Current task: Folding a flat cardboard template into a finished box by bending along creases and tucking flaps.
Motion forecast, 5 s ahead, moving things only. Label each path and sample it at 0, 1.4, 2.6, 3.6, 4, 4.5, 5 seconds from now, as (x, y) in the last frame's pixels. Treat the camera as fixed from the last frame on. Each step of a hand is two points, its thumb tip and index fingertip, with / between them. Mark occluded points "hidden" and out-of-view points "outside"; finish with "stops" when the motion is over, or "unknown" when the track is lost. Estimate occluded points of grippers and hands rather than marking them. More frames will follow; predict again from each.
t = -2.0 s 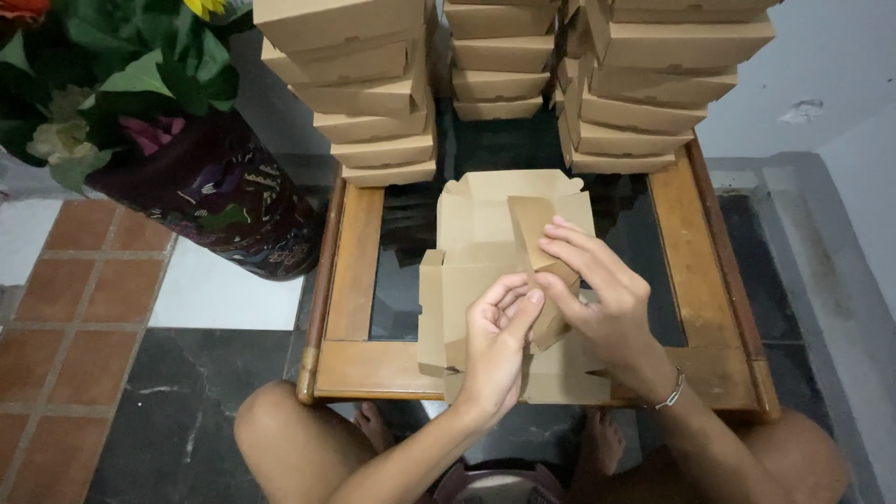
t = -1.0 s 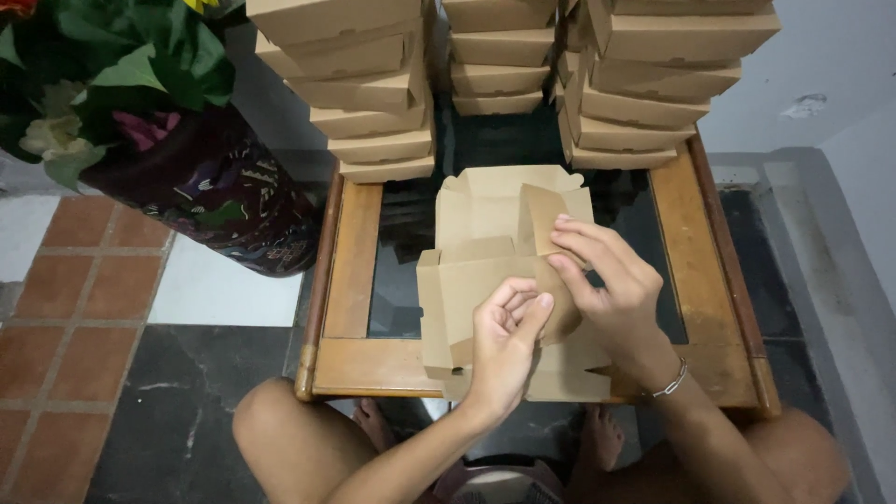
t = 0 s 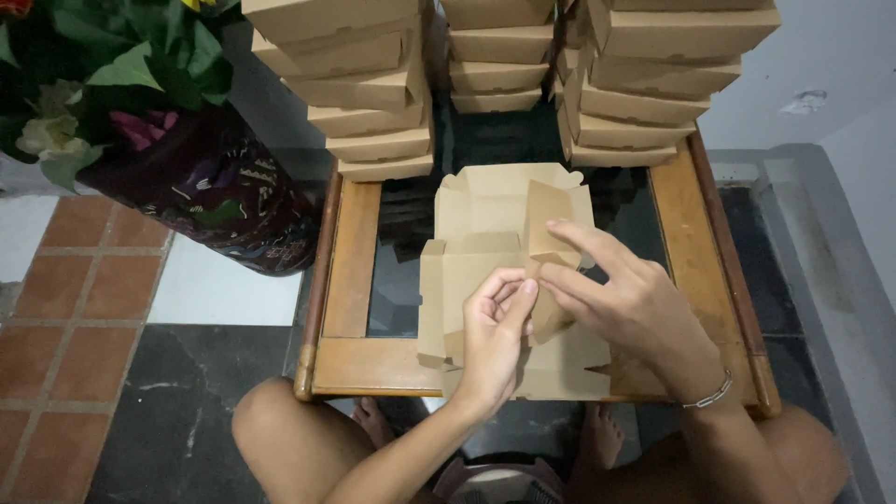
partly folded brown cardboard box: (504, 279) (491, 280) (481, 298) (495, 297) (481, 252) (482, 239) (489, 239)
left hand: (534, 284)/(541, 278) (520, 289)/(526, 264) (539, 294)/(555, 292) (523, 288)/(524, 271) (452, 264)/(446, 238) (453, 249)/(458, 246) (484, 255)/(482, 248)
right hand: (546, 282)/(537, 276) (549, 275)/(533, 243) (539, 272)/(537, 260) (561, 270)/(541, 246) (517, 300)/(509, 293) (510, 307)/(509, 289) (516, 314)/(516, 307)

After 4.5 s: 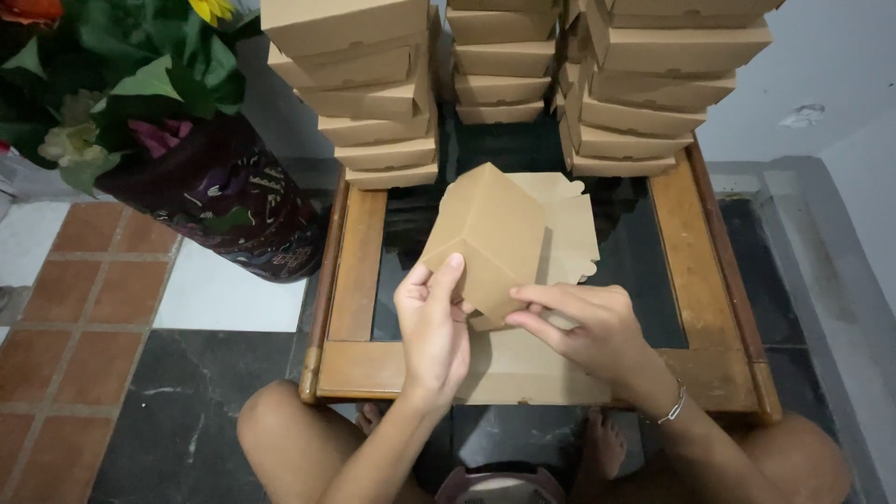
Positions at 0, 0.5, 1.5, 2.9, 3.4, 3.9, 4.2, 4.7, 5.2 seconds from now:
partly folded brown cardboard box: (487, 248) (494, 248) (509, 253) (507, 245) (515, 265) (503, 261) (501, 258) (492, 259) (485, 259)
left hand: (458, 257)/(463, 254) (488, 264)/(487, 257) (539, 293)/(543, 285) (531, 292)/(536, 280) (508, 286)/(551, 274) (517, 304)/(549, 304) (527, 308)/(547, 303) (527, 306)/(532, 289) (524, 308)/(530, 286)
right hand: (514, 315)/(513, 296) (519, 322)/(520, 314) (550, 291)/(568, 266) (558, 279)/(578, 268) (583, 267)/(560, 236) (560, 285)/(568, 243) (577, 277)/(563, 243) (570, 291)/(557, 249) (549, 304)/(554, 253)

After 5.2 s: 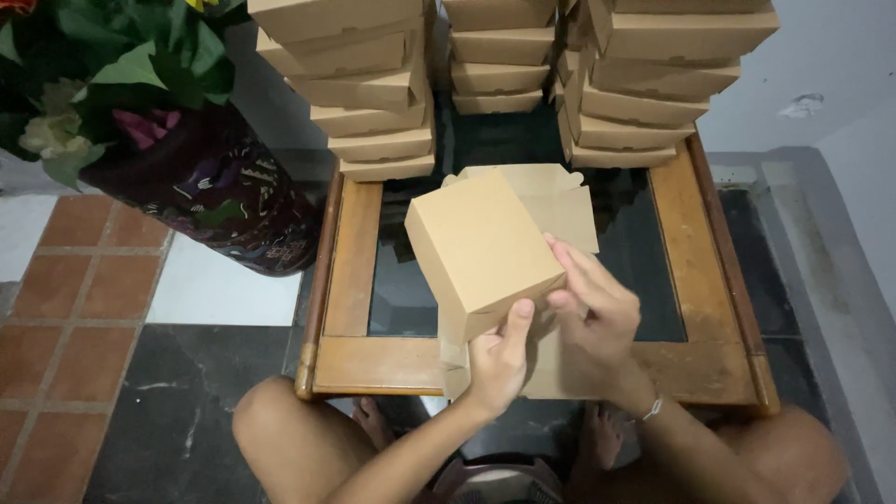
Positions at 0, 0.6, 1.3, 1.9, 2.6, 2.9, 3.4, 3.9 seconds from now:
partly folded brown cardboard box: (484, 253) (481, 253) (476, 246) (477, 257) (480, 244) (476, 243) (487, 227) (500, 208)
left hand: (524, 304)/(530, 281) (524, 298)/(535, 286) (507, 276)/(514, 261) (485, 192)/(476, 189) (487, 228)/(513, 215) (520, 272)/(518, 255) (547, 236)/(551, 233) (558, 240)/(562, 242)
right hand: (550, 301)/(555, 248) (546, 282)/(551, 245) (528, 295)/(541, 240) (521, 351)/(523, 265) (521, 291)/(521, 242) (530, 264)/(494, 240) (514, 221)/(518, 214) (554, 210)/(561, 204)

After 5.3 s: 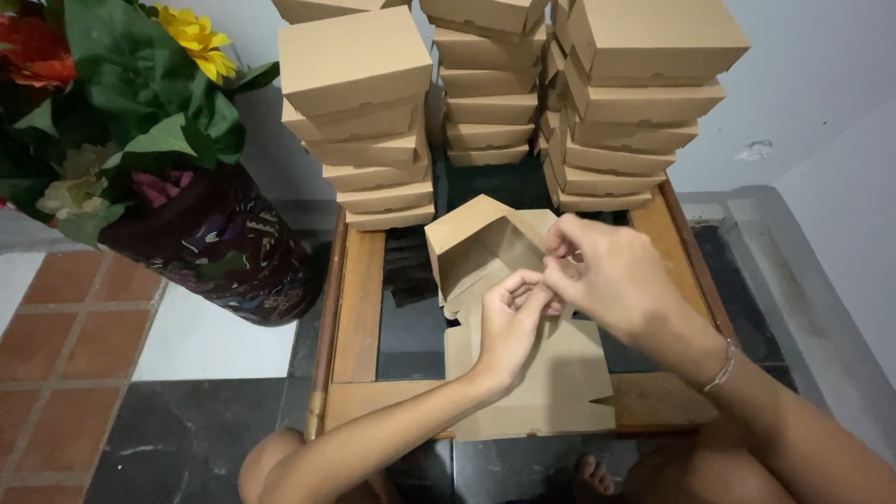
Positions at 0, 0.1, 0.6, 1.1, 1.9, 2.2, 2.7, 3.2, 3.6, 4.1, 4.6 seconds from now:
partly folded brown cardboard box: (493, 262) (492, 262) (492, 255) (485, 265) (480, 263) (481, 265) (477, 271) stops
left hand: (557, 282)/(561, 287) (553, 275)/(558, 282) (546, 269)/(555, 272) (542, 274)/(548, 269) (538, 274)/(541, 265) (550, 284)/(549, 271) (546, 277)/(545, 265) (545, 277)/(544, 268) (550, 283)/(553, 278) stops
right hand: (546, 265)/(560, 260) (544, 265)/(555, 267) (545, 263)/(556, 264) (540, 253)/(545, 263) (550, 260)/(542, 258) (554, 264)/(547, 262) (549, 259)/(544, 255) (551, 262)/(546, 260) (554, 258)/(547, 254) (550, 262)/(544, 260) (550, 266)/(546, 264)

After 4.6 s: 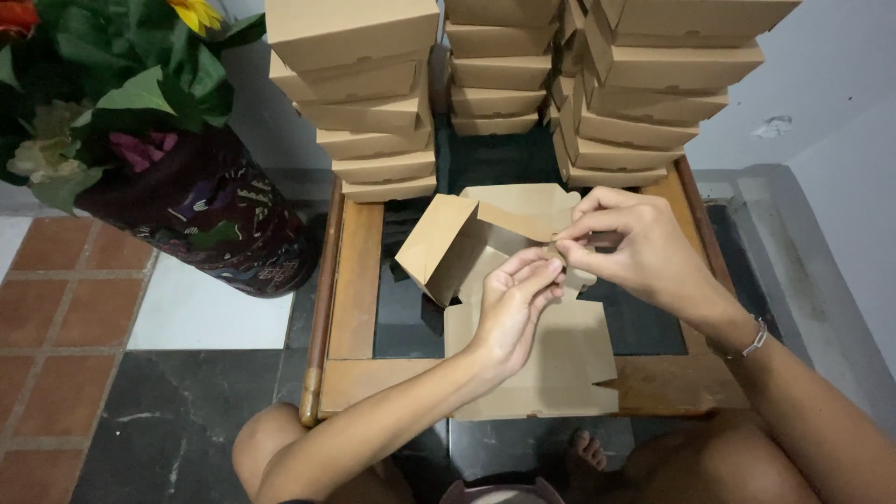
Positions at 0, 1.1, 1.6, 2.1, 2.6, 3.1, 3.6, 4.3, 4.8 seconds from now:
partly folded brown cardboard box: (479, 251) (478, 249) (478, 249) (474, 252) (476, 254) (475, 254) (471, 254) (513, 239) (508, 230)
left hand: (559, 263)/(558, 251) (560, 257)/(558, 251) (554, 257)/(557, 252) (557, 255)/(557, 244) (553, 252)/(552, 243) (551, 255)/(547, 242) (549, 253)/(543, 244) (560, 306)/(572, 283) (432, 211)/(465, 184)
right hand: (562, 243)/(557, 241) (561, 235)/(557, 235) (558, 242)/(557, 243) (558, 236)/(552, 235) (556, 246)/(555, 241) (556, 244)/(553, 245) (551, 247)/(550, 251) (582, 199)/(587, 189) (566, 194)/(572, 190)

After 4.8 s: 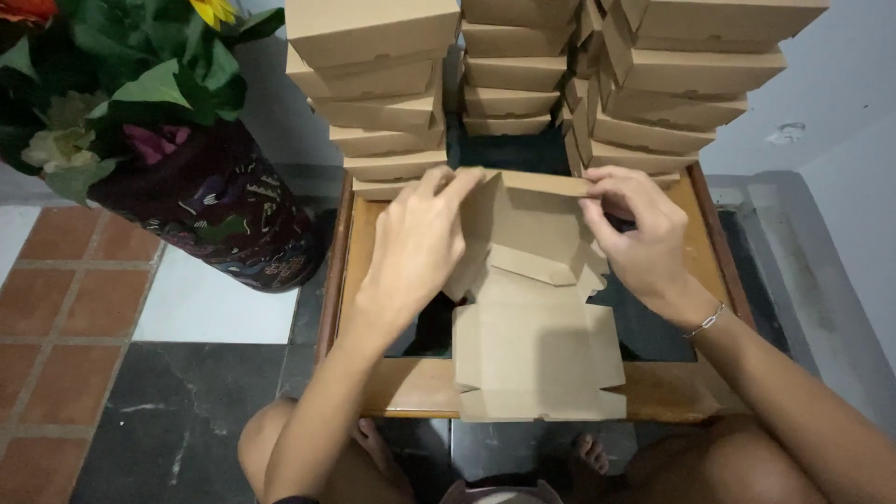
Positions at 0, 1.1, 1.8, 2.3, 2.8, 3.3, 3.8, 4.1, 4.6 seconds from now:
partly folded brown cardboard box: (521, 231) (519, 297) (520, 298) (520, 298) (521, 298) (510, 274) (502, 274) (513, 278) (498, 279)
left hand: (445, 210)/(479, 183) (517, 236)/(520, 235) (516, 236)/(523, 232) (515, 234)/(522, 231) (514, 235)/(521, 231) (442, 237)/(461, 236) (491, 303)/(474, 277) (535, 266)/(522, 255) (547, 227)/(551, 220)
right hand: (580, 196)/(587, 192) (547, 247)/(546, 249) (545, 244)/(551, 252) (541, 251)/(544, 259) (539, 254)/(539, 244) (568, 239)/(569, 245) (546, 245)/(563, 238) (566, 221)/(573, 213) (555, 235)/(560, 229)

